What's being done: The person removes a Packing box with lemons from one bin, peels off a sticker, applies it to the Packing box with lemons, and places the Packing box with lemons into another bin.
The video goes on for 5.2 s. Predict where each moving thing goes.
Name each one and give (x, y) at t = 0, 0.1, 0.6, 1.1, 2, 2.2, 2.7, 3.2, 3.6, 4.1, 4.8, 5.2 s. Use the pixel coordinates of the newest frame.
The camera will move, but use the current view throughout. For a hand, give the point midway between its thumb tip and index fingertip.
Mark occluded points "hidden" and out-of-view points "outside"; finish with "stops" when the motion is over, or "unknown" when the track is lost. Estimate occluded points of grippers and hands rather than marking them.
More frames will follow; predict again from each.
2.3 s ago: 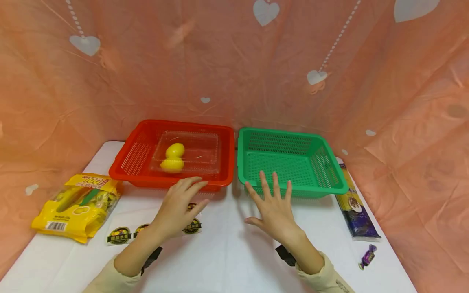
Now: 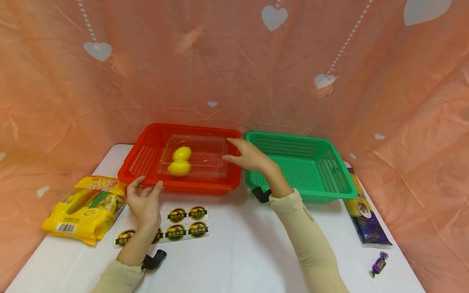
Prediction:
clear plastic box with lemons: (194, 157) (194, 157) (194, 157) (194, 157) (186, 159) (185, 158) (186, 157) (203, 150) (229, 173) (251, 209) (259, 238) (258, 235)
right hand: (223, 148) (220, 143) (212, 134) (209, 137) (206, 148) (207, 148) (208, 142) (231, 134) (256, 154) (278, 184) (283, 211) (283, 210)

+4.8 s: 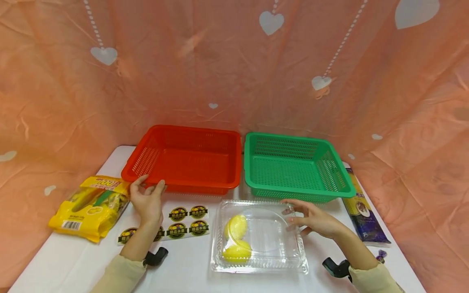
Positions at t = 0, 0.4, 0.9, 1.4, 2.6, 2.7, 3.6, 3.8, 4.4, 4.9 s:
white sticker sheet: (165, 225) (165, 225) (165, 225) (165, 225) (166, 223) (165, 223) (167, 218) (169, 212) (228, 197) (248, 211)
round black and yellow sticker: (178, 214) (178, 214) (178, 214) (178, 214) (178, 214) (178, 214) (173, 206) (173, 192) (230, 182) (250, 192)
left hand: (153, 178) (153, 178) (145, 181) (130, 193) (166, 214) (165, 216) (162, 208) (164, 194) (221, 187) (242, 199)
right hand: (282, 210) (282, 208) (293, 203) (305, 207) (305, 211) (305, 211) (304, 203) (301, 199) (269, 202) (257, 202)

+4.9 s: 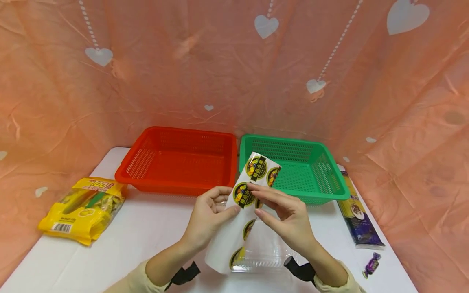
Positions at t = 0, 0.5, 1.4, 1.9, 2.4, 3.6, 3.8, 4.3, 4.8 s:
white sticker sheet: (242, 213) (246, 228) (244, 227) (210, 212) (158, 221) stops
round black and yellow sticker: (244, 195) (249, 200) (259, 196) (267, 202) (283, 202) (284, 205) (281, 206) (277, 208) (271, 212)
left hand: (236, 201) (243, 207) (239, 214) (201, 203) (157, 211) (177, 207) (203, 208) (261, 220) (263, 218)
right hand: (251, 204) (246, 209) (260, 204) (272, 203) (288, 204) (288, 206) (286, 207) (283, 209) (266, 220)

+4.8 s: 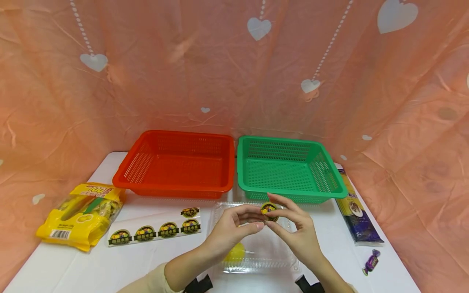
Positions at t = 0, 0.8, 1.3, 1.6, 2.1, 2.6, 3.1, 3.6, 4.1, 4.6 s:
round black and yellow sticker: (270, 212) (255, 224) (253, 226) stops
left hand: (262, 218) (248, 222) (245, 222) (246, 222) (251, 224) (249, 220) (247, 214) (246, 213) (244, 211) (240, 206)
right hand: (264, 220) (257, 227) (256, 229) (257, 231) (258, 234) (254, 221) (255, 215) (255, 212) (256, 211) (253, 213)

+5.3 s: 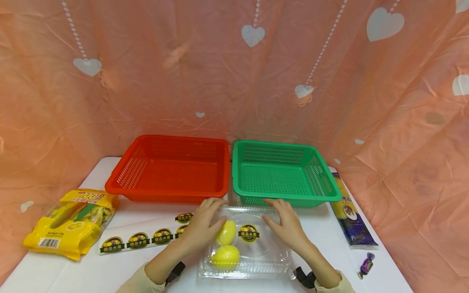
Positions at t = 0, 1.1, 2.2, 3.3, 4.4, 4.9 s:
clear plastic box with lemons: (246, 242) (246, 242) (267, 193) (289, 166) (286, 170) (286, 170)
round black and yellow sticker: (248, 233) (248, 233) (265, 184) (289, 157) (285, 163) (286, 164)
left hand: (225, 210) (212, 224) (226, 177) (260, 151) (253, 155) (257, 154)
right hand: (262, 208) (325, 196) (317, 197) stops

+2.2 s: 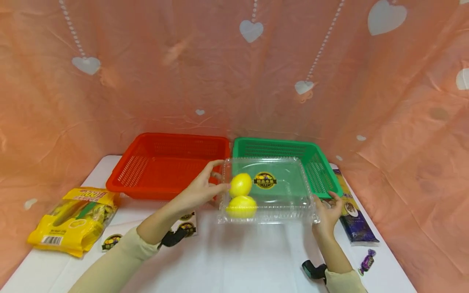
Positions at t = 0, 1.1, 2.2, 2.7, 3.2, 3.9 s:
clear plastic box with lemons: (267, 190) (289, 163) (286, 168) stops
round black and yellow sticker: (265, 181) (289, 154) (286, 160) stops
left hand: (226, 175) (260, 148) (254, 152) (257, 152) (255, 131) (201, 188)

